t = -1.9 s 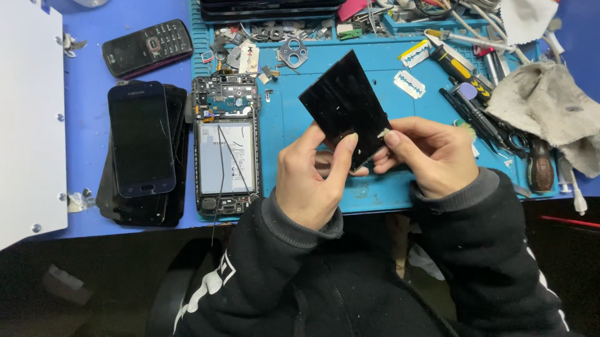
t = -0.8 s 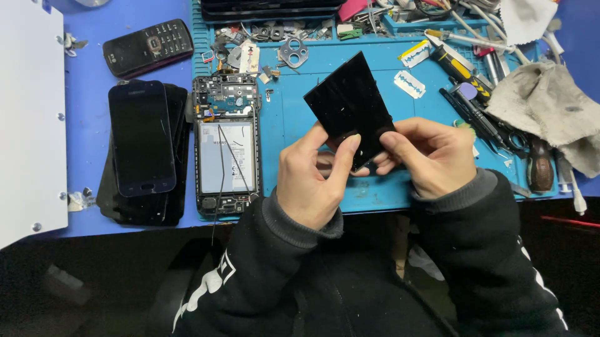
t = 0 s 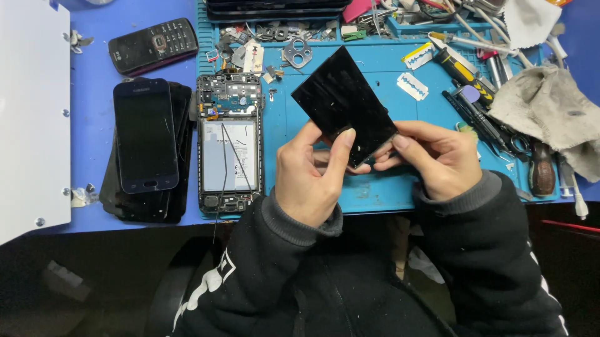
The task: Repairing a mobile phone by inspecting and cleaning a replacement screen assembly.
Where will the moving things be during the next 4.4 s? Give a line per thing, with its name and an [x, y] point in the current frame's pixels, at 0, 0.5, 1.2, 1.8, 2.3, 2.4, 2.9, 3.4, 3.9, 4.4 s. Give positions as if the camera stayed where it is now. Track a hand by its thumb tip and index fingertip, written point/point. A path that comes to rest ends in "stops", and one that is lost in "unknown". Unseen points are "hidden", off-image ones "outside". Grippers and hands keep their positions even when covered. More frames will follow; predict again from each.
right hand: [400, 142]/[389, 125] [384, 152]/[386, 132] [402, 145]/[385, 132] [390, 149]/[385, 137] [392, 146]/[386, 139] [400, 141]/[388, 136] [405, 145]/[389, 135] [412, 137]/[393, 134] [401, 155]/[395, 127] [394, 147]/[392, 132]

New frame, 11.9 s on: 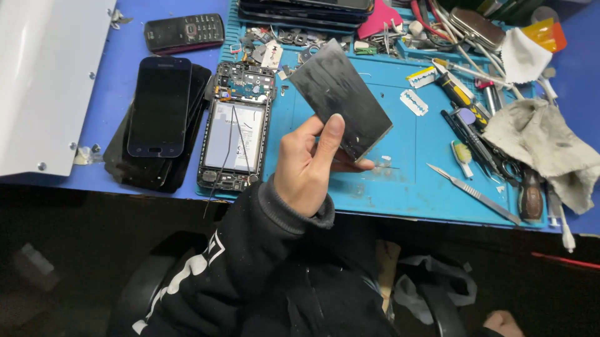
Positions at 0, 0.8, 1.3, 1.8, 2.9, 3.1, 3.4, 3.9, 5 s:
black phone screen panel: [341, 100] [341, 113] [342, 124] [333, 116] [332, 119] [332, 119] [339, 124] [336, 126] [334, 123]
left hand: [336, 121]/[356, 134] [344, 144]/[336, 123] [343, 146]/[352, 154] [330, 133]/[345, 146] [330, 134]/[348, 158] [327, 134]/[345, 160] [336, 141]/[346, 143] [341, 148]/[349, 142] [337, 147]/[345, 142]
right hand: [513, 325]/[504, 320] [378, 139]/[378, 143] [375, 146]/[374, 127] [371, 163]/[366, 152] [372, 163]/[368, 165] [378, 163]/[370, 164] [377, 156]/[371, 160] [380, 155]/[372, 157] [383, 159]/[373, 156]

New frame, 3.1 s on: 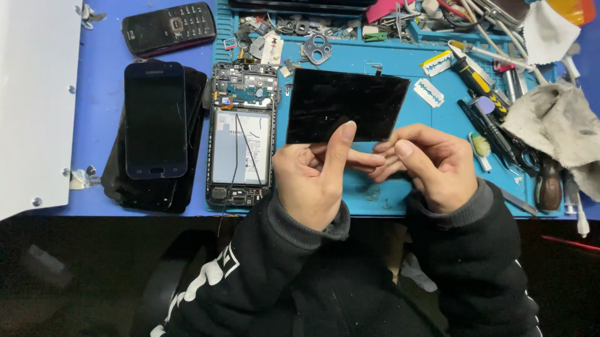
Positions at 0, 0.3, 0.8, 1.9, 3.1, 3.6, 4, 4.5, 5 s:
black phone screen panel: [347, 107] [355, 111] [352, 113] [350, 111] [357, 110] [361, 113] [357, 109] [353, 107] [349, 106]
left hand: [350, 129]/[369, 152] [360, 135]/[369, 134] [365, 141]/[371, 131] [359, 139]/[366, 131] [358, 140]/[363, 141] [364, 146]/[366, 143] [358, 140]/[361, 138] [354, 140]/[356, 133] [350, 138]/[354, 130]
right hand: [399, 145]/[390, 146] [397, 137]/[390, 141] [400, 136]/[392, 139] [407, 143]/[394, 140] [396, 142]/[395, 145] [412, 123]/[402, 144] [392, 151]/[388, 135] [391, 152]/[388, 136] [395, 148]/[388, 133]

